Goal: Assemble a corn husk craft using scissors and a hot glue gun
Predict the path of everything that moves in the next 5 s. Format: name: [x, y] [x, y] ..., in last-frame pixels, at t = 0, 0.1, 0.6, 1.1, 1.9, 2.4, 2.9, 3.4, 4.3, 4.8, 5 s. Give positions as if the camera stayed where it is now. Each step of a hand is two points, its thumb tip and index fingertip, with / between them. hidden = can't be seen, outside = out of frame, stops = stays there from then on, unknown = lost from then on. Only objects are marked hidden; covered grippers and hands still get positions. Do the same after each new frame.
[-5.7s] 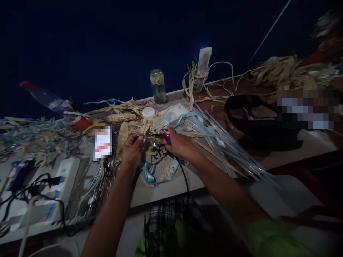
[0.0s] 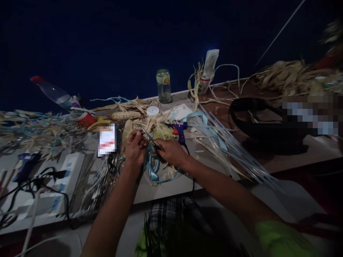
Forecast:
black-handled scissors: [153, 143] [155, 142] [161, 137] [158, 143] [161, 145] stops
small corn husk craft piece: [143, 132] [144, 133] [147, 134] [150, 136] [162, 136] [156, 142] [161, 141] [163, 136] [153, 136] [152, 137] [155, 139]
left hand: [141, 132]/[140, 132] [141, 132]/[140, 133] [145, 134]/[145, 132] [149, 136]/[148, 134] [161, 143]/[160, 138] [165, 152]/[164, 150] [161, 143]/[160, 143] [162, 143]/[164, 138] [154, 138]/[153, 139] [150, 137]/[150, 137] [152, 140]/[153, 137]
right hand: [153, 151]/[155, 147] [154, 149]/[156, 145] [158, 145]/[162, 133] [159, 146]/[158, 141] [162, 133]/[161, 132] [157, 145]/[155, 146] [160, 139]/[162, 140] [165, 131]/[164, 130] [170, 126]/[170, 124] [162, 138]/[158, 134] [160, 141]/[157, 139]

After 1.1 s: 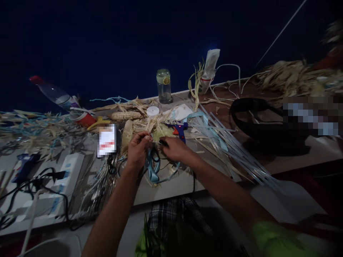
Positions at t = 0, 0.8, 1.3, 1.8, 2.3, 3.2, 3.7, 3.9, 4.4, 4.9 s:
small corn husk craft piece: [150, 137] [162, 137] [156, 143] [161, 142] [163, 137] [153, 137] [152, 137] [155, 139] [162, 137] [163, 140]
left hand: [150, 137]/[148, 135] [161, 144]/[160, 138] [165, 153]/[165, 151] [161, 144]/[160, 144] [163, 144]/[164, 139] [154, 139]/[153, 140] [150, 138]/[150, 137] [153, 141]/[153, 138] [159, 144]/[160, 138] [163, 145]/[163, 142]
right hand: [159, 147]/[158, 142] [162, 134]/[162, 132] [157, 146]/[155, 147] [160, 139]/[162, 140] [165, 132]/[164, 130] [171, 126]/[170, 125] [162, 138]/[158, 135] [160, 142]/[157, 139] [167, 125]/[168, 127] [166, 124]/[168, 127]

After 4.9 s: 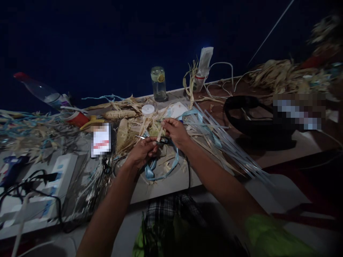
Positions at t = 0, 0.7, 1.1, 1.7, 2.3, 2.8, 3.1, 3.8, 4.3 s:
blue hot glue gun: [175, 124] [175, 124] [175, 124] [175, 124] [175, 124] [175, 124] [175, 128] [173, 115] [170, 123]
small corn husk craft piece: [158, 138] [153, 134] [150, 136] [155, 139] [145, 138] [137, 137] [138, 135] [140, 136] [141, 134]
left hand: [158, 143]/[158, 140] [153, 138]/[152, 137] [151, 137]/[149, 137] [155, 141]/[154, 142] [145, 136]/[144, 136] [134, 132]/[132, 133] [137, 133]/[135, 133] [138, 133]/[137, 133] [140, 133]/[139, 133]
right hand: [160, 122]/[163, 125] [157, 129]/[158, 125] [158, 129]/[158, 127] [158, 131]/[156, 129] [162, 127]/[159, 128] [166, 127]/[163, 125] [175, 129]/[181, 133] [179, 114]/[174, 121] [168, 127]/[166, 123]

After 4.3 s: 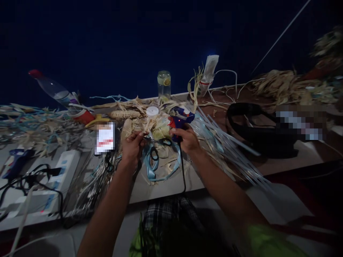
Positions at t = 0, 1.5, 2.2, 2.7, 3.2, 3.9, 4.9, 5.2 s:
blue hot glue gun: [178, 124] [164, 134] [162, 134] [163, 133] [163, 134] [165, 133] [180, 127] [180, 127]
right hand: [173, 129]/[171, 125] [161, 143]/[160, 141] [161, 143]/[160, 143] [160, 143]/[161, 144] [161, 143]/[162, 145] [161, 142]/[162, 143] [177, 123]/[177, 127] [178, 131]/[177, 129]

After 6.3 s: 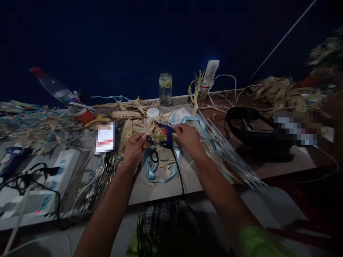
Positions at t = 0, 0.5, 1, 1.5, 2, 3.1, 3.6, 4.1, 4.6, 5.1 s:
small corn husk craft piece: [149, 137] [160, 143] [160, 139] [159, 138] [156, 137] [150, 139] [153, 141] [156, 140] stops
left hand: [147, 136]/[146, 136] [160, 145]/[159, 145] [156, 140]/[157, 140] [156, 140]/[158, 140] [154, 138]/[154, 138] [148, 135]/[147, 136] [150, 139]/[150, 140] [155, 140]/[154, 141] [154, 138]/[155, 138] [156, 139]/[155, 138]
right hand: [173, 127]/[178, 133] [160, 135]/[161, 137] [164, 129]/[165, 134] [161, 131]/[163, 137] [161, 132]/[160, 137] [167, 132]/[165, 131] [167, 129]/[166, 128] [159, 135]/[159, 136] stops

